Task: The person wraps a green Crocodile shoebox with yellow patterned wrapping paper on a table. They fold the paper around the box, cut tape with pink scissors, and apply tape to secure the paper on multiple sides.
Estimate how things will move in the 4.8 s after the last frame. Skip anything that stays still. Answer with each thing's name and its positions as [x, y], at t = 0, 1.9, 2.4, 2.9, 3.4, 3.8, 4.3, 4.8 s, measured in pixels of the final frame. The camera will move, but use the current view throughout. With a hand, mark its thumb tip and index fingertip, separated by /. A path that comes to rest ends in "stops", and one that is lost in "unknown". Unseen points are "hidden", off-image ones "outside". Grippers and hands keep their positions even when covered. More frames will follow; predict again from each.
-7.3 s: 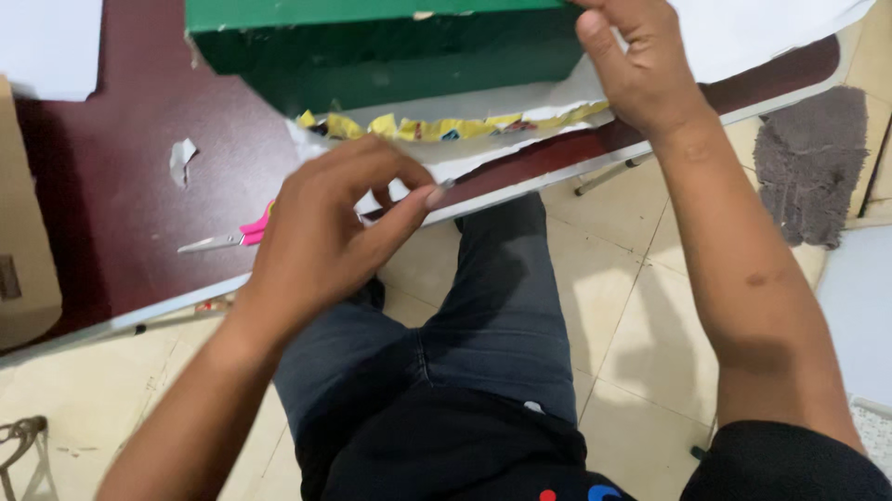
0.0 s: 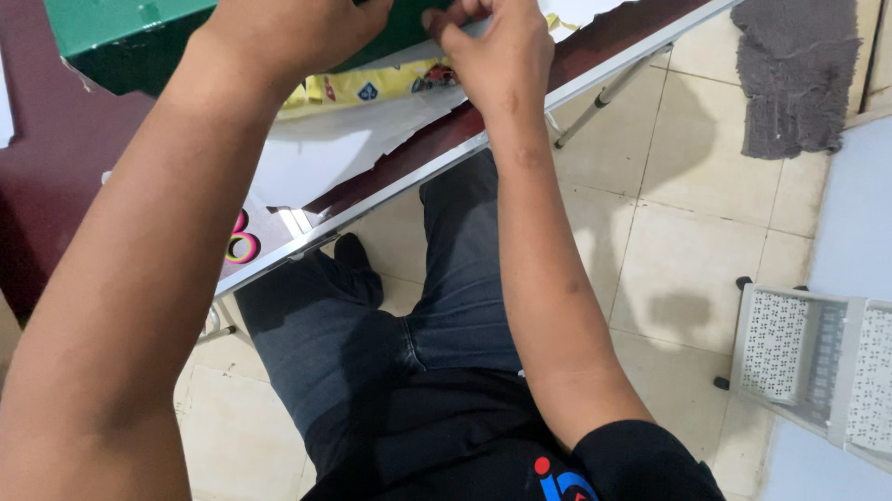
green Crocodile shoebox: [237, 35] [307, 12] [301, 12] [288, 3] outside outside outside outside

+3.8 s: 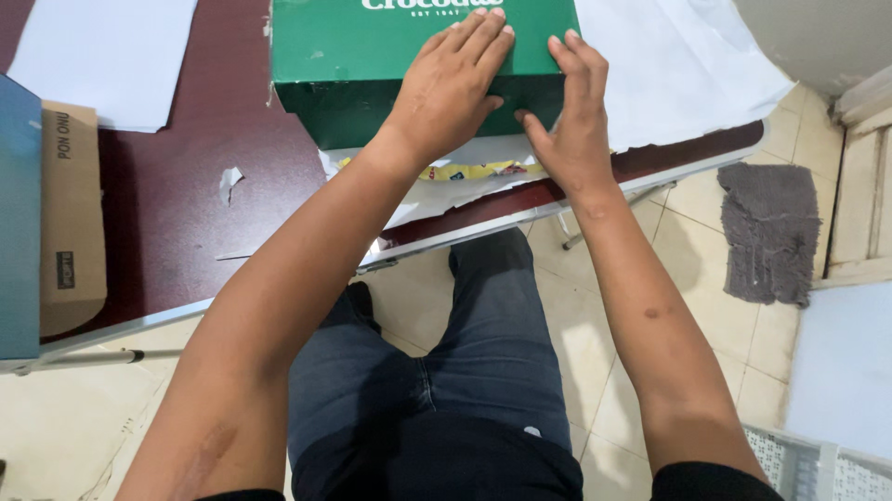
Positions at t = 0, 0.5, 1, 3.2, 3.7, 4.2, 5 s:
green Crocodile shoebox: [418, 63] [428, 41] [437, 42] [485, 12] [462, 21] [457, 39] [466, 65]
left hand: [493, 105]/[509, 31] [484, 107]/[482, 31] [330, 36]/[282, 7] unknown
right hand: [520, 115]/[553, 40] [518, 128]/[549, 56] [534, 87]/[559, 43] [549, 57]/[614, 79] [503, 81]/[584, 70] [488, 69]/[534, 25] [483, 87]/[523, 27]

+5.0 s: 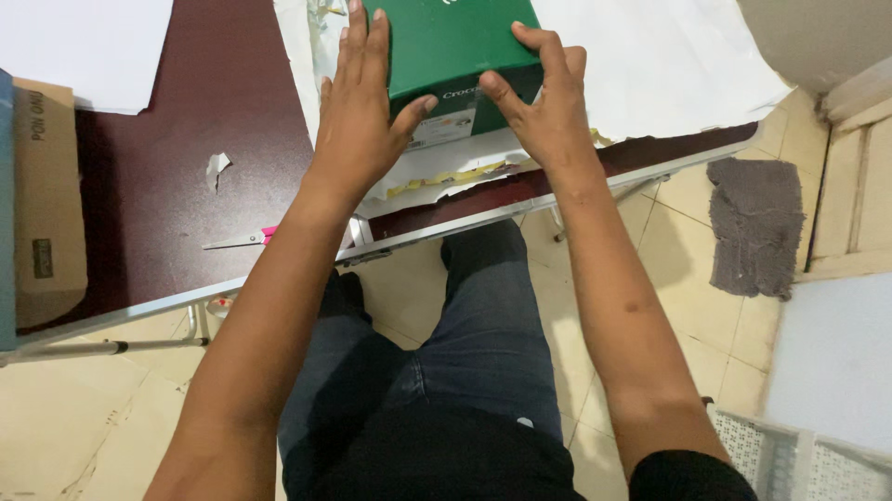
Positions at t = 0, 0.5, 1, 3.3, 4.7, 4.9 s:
green Crocodile shoebox: [457, 63] [454, 63] [456, 67] [449, 82] stops
small roll of clear tape: [220, 303] [220, 303] [220, 303] hidden [265, 307] [267, 312]
left hand: [432, 102]/[378, 11] [432, 105]/[382, 16] [430, 104]/[381, 16] [293, 8]/[291, 7] [272, 309]/[269, 298] [273, 315]/[267, 295]
right hand: [473, 86]/[516, 28] [493, 95]/[514, 33] [485, 117]/[490, 41] [482, 84]/[479, 58] [298, 321]/[287, 296] [303, 262]/[292, 240]

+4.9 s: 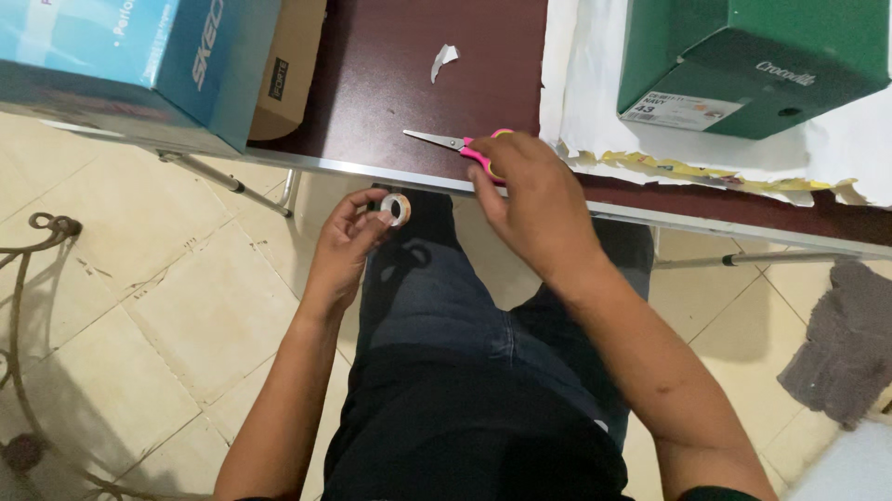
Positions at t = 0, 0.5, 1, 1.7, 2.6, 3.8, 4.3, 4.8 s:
pink scissors: [470, 147] [466, 157] [459, 165] [456, 233] [450, 226] [524, 146] stops
small roll of clear tape: [394, 210] [387, 219] [391, 219] [393, 225] [397, 228] [430, 247] [439, 252] [440, 251]
left hand: [386, 217]/[383, 196] [379, 216]/[384, 218] [386, 215]/[399, 209] [388, 217]/[408, 218] [394, 221]/[415, 222] [426, 244]/[447, 233] [433, 243]/[446, 234] [435, 250]/[444, 255]
right hand: [475, 176]/[475, 150] [499, 169]/[503, 154] [497, 194]/[490, 191] [478, 267]/[513, 258] [470, 247]/[503, 246] [484, 161]/[481, 143] [446, 244]/[444, 232] [446, 221]/[453, 216]

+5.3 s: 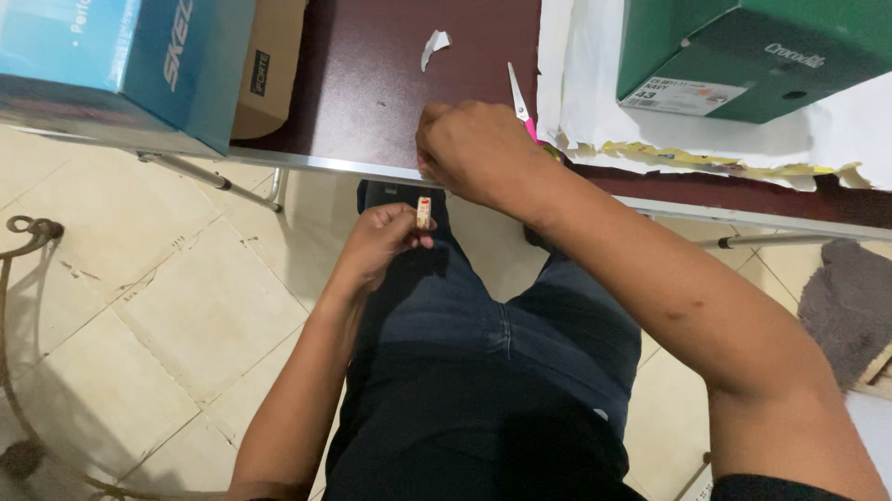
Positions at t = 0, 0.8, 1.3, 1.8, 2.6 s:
piece of clear tape: hidden [389, 191] [394, 186] [510, 189] [665, 140]
left hand: [418, 213]/[430, 228] [382, 192]/[396, 197] [389, 193]/[395, 197] [492, 199]/[488, 202] [655, 155]/[656, 127]
right hand: [427, 164]/[435, 158] [430, 153]/[411, 143] [443, 151]/[409, 137] [537, 185]/[534, 178] [682, 125]/[683, 117]

